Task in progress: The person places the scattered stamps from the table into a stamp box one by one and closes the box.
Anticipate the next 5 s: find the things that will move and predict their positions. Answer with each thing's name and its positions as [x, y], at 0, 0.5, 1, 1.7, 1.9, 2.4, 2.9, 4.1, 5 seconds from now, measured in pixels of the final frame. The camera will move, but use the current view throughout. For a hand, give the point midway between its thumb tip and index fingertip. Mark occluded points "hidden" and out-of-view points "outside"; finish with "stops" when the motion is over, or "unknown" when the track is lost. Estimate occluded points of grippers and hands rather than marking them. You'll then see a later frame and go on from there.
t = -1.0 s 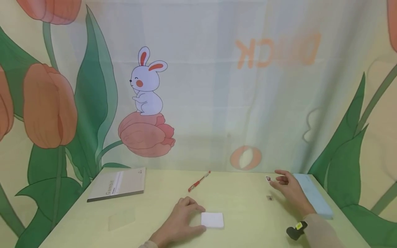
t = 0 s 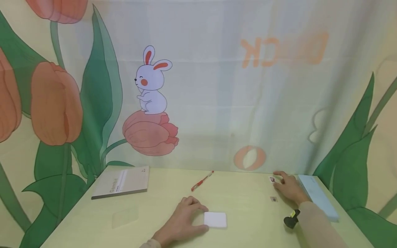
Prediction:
white stamp with red picture: [272, 180] [273, 180] [276, 181] [263, 184] [257, 187] [242, 193] [221, 207] [211, 217] [211, 217]
right hand: [267, 173] [267, 175] [269, 176] [258, 177] [252, 179] [238, 186] [220, 198] [210, 209] [209, 210]

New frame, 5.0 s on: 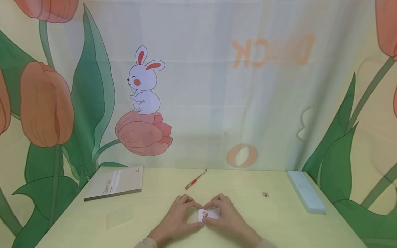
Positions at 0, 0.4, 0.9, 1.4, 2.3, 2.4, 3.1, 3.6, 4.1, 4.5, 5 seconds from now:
small yellowish stamp: [265, 194] [265, 194] [265, 194] [265, 194] [265, 194] [265, 194] [266, 194] [267, 194] [265, 191] [253, 191] [231, 200]
right hand: [203, 207] [205, 200] [228, 176] [258, 165] [260, 183] [259, 185] [258, 189] [260, 188] [259, 184] [248, 183] [228, 192]

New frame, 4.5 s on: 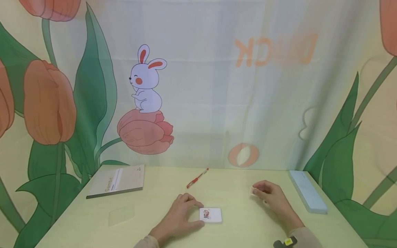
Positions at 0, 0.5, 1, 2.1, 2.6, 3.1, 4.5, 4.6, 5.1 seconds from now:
small yellowish stamp: [254, 191] [232, 200] [218, 211] stops
left hand: [204, 207] [203, 207] [203, 207] [204, 208] [204, 208] [204, 207] [203, 204] [204, 204] [186, 189]
right hand: [249, 183] [229, 192] [216, 201] [215, 204] [215, 204] [218, 199] [218, 207] stops

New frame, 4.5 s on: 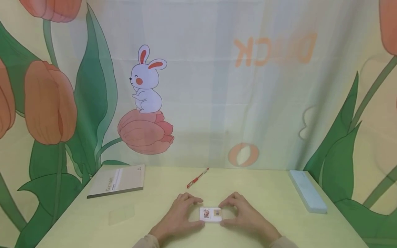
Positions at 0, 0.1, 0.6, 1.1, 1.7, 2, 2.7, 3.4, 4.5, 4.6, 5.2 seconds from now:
clear plastic box lid: [122, 214] [122, 214] [122, 214] [122, 214] [122, 214] [123, 215] [129, 215] [163, 205] [209, 212] stops
left hand: [204, 204] [204, 203] [186, 188] [148, 193] [125, 208] [126, 209] [133, 209] [169, 200] [206, 204] stops

